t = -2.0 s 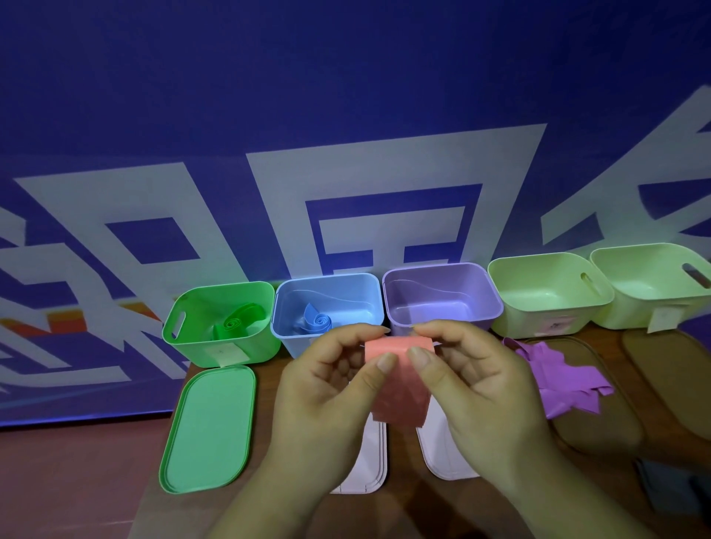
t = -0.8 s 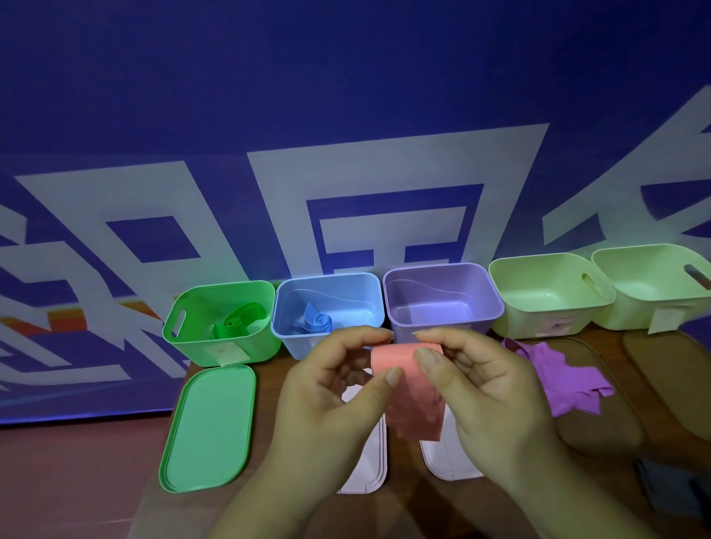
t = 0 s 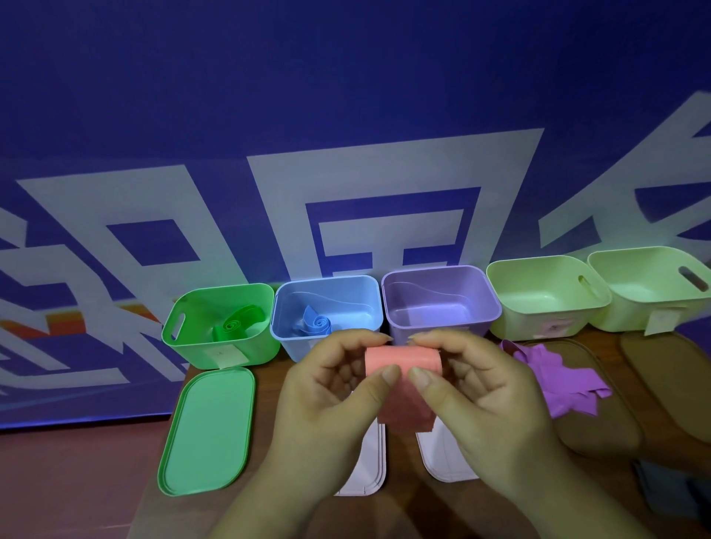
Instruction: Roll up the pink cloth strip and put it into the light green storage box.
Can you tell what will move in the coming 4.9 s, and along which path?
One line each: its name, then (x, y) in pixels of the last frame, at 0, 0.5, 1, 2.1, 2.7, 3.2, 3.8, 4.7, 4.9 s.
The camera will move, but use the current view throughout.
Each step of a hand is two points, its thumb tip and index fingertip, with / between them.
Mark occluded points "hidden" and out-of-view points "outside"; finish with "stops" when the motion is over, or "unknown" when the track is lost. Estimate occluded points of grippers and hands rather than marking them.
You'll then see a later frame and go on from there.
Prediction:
left hand: (396, 374)/(393, 344) (393, 365)/(397, 341) (407, 386)/(399, 347) (387, 366)/(392, 343) (408, 393)/(399, 347) (405, 384)/(395, 346) (401, 370)/(399, 352) (395, 383)/(395, 352) (393, 374)/(397, 354)
right hand: (412, 378)/(414, 340) (417, 385)/(417, 342) (419, 363)/(421, 352) (412, 387)/(413, 342) (414, 367)/(416, 350) (416, 369)/(417, 338) (418, 374)/(415, 340) (421, 380)/(418, 339) (427, 379)/(418, 337)

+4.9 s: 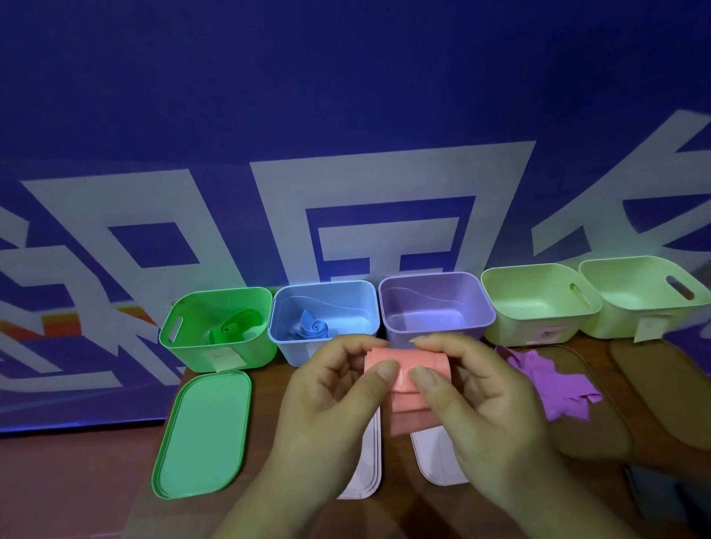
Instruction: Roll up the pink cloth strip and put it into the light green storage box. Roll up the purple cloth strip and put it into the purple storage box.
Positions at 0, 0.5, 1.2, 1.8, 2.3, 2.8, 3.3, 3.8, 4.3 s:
pink cloth strip: (407, 385) (413, 393) (382, 401) (498, 408) (610, 331) (534, 300) (527, 315) (513, 309) (513, 309)
purple cloth strip: (557, 386) (557, 386) (557, 386) (557, 386) (557, 386) (557, 386) (557, 386) (557, 386) (523, 373)
left hand: (391, 370)/(395, 352) (391, 374)/(399, 355) (389, 420)/(385, 377) (496, 409)/(491, 381) (614, 326)/(613, 314) (537, 298)/(536, 296) (526, 318)/(525, 317) (540, 317)/(533, 301) (504, 385)/(487, 359)
right hand: (424, 373)/(415, 336) (424, 369)/(409, 354) (417, 386)/(411, 369) (521, 424)/(518, 394) (617, 340)/(614, 319) (568, 316)/(569, 301) (556, 317)/(559, 313) (575, 330)/(575, 312) (543, 390)/(541, 371)

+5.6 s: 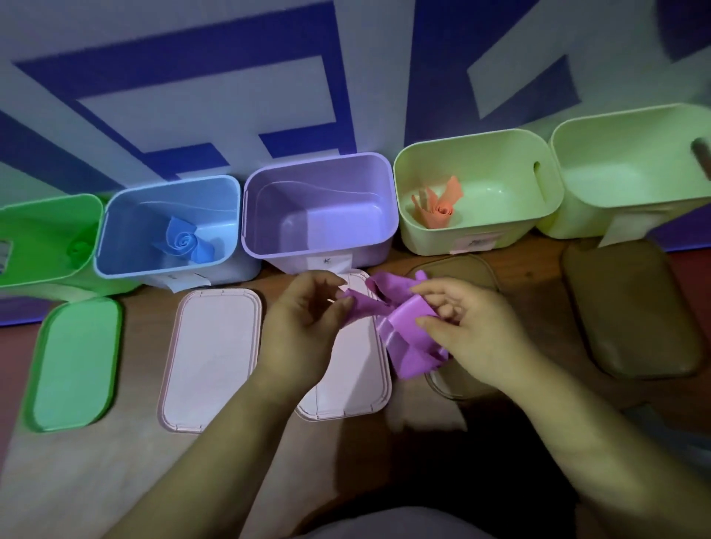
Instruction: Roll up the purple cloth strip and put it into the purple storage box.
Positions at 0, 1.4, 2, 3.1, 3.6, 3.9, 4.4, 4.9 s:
purple cloth strip: (372, 306) (147, 411) outside outside outside outside outside (49, 505)
purple cloth strip: (413, 333) (164, 475) outside outside hidden hidden hidden hidden
left hand: (349, 298)/(345, 290) (48, 398)/(19, 389) outside outside outside outside outside outside
right hand: (419, 322)/(411, 288) (164, 419)/(148, 398) outside outside outside outside outside outside

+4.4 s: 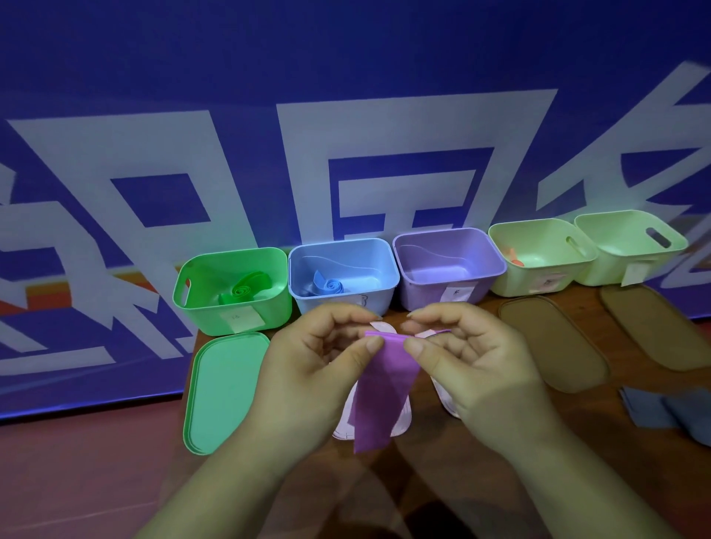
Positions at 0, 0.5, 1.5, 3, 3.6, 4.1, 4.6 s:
purple cloth strip: (383, 387) (432, 372) (416, 346) (410, 351) (421, 365) (429, 374) (423, 368)
purple cloth strip: hidden (461, 308) (447, 337) (453, 338) (478, 360) (488, 394) (490, 407)
left hand: (375, 341)/(382, 326) (411, 344)/(414, 328) (412, 330)/(416, 324) (400, 334)/(402, 331) (412, 352)/(415, 350) (421, 367)/(427, 363) (422, 366)/(426, 363)
right hand: (403, 347)/(409, 324) (435, 339)/(437, 330) (450, 325)/(454, 317) (452, 332)/(448, 321) (496, 403)/(492, 393) (492, 436)/(491, 422) (493, 389)/(484, 381)

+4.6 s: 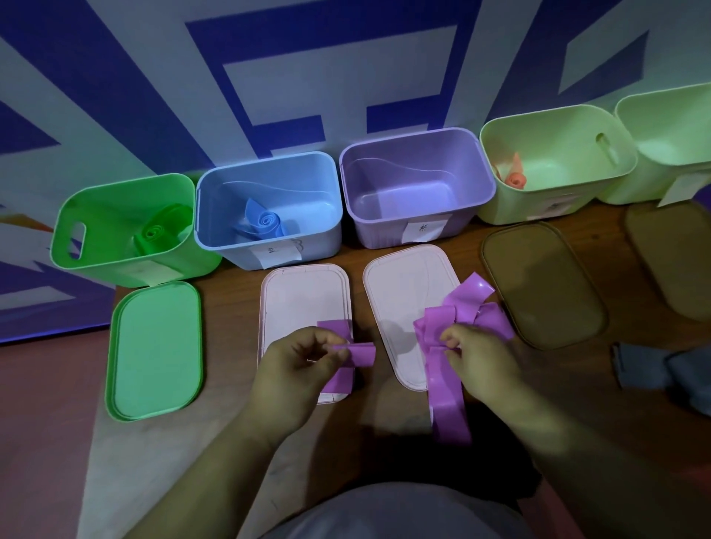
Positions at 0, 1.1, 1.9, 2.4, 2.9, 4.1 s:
purple cloth strip: (343, 357) (219, 460) (163, 512) (207, 489) (343, 396) (419, 324)
purple cloth strip: (443, 376) (311, 397) hidden hidden hidden hidden
purple cloth strip: (481, 307) (481, 307) hidden hidden hidden (468, 324)
left hand: (343, 353)/(346, 351) (192, 389)/(192, 379) (182, 447)/(135, 435) (220, 412)/(184, 424) (339, 359)/(338, 345) (420, 298)/(424, 289)
right hand: (453, 352)/(444, 341) (328, 337)/(323, 322) (215, 410)/(178, 429) (212, 449)/(224, 417) (372, 365)/(369, 361) (483, 287)/(486, 282)

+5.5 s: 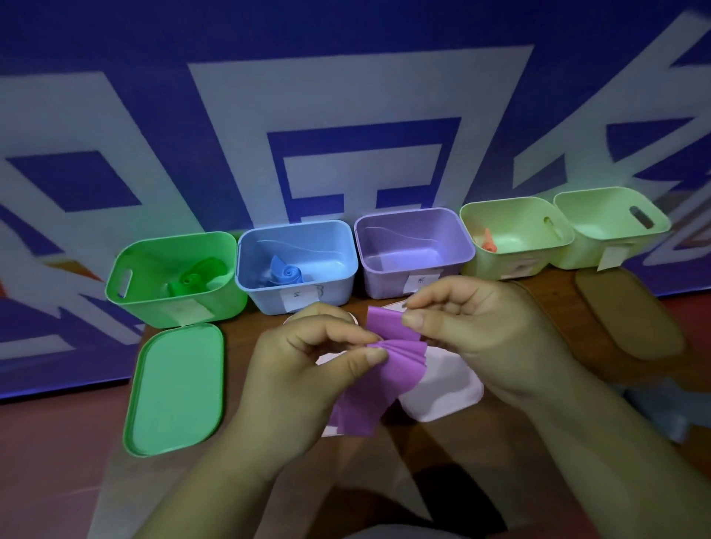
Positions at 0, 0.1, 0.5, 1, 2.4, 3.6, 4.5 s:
purple cloth strip: (375, 383) (353, 396) (321, 405) (353, 411) (220, 443) (147, 432) (176, 452)
purple cloth strip: (391, 325) (374, 329) hidden hidden hidden hidden hidden
left hand: (382, 356)/(380, 341) (370, 362)/(361, 345) (335, 374)/(320, 357) (353, 364)/(345, 352) (206, 374)/(204, 340) (144, 360)/(174, 335) (169, 406)/(186, 351)
right hand: (402, 323)/(405, 313) (386, 324)/(387, 317) (346, 359)/(343, 343) (376, 365)/(379, 355) (230, 373)/(225, 340) (178, 377)/(168, 336) (203, 387)/(203, 364)

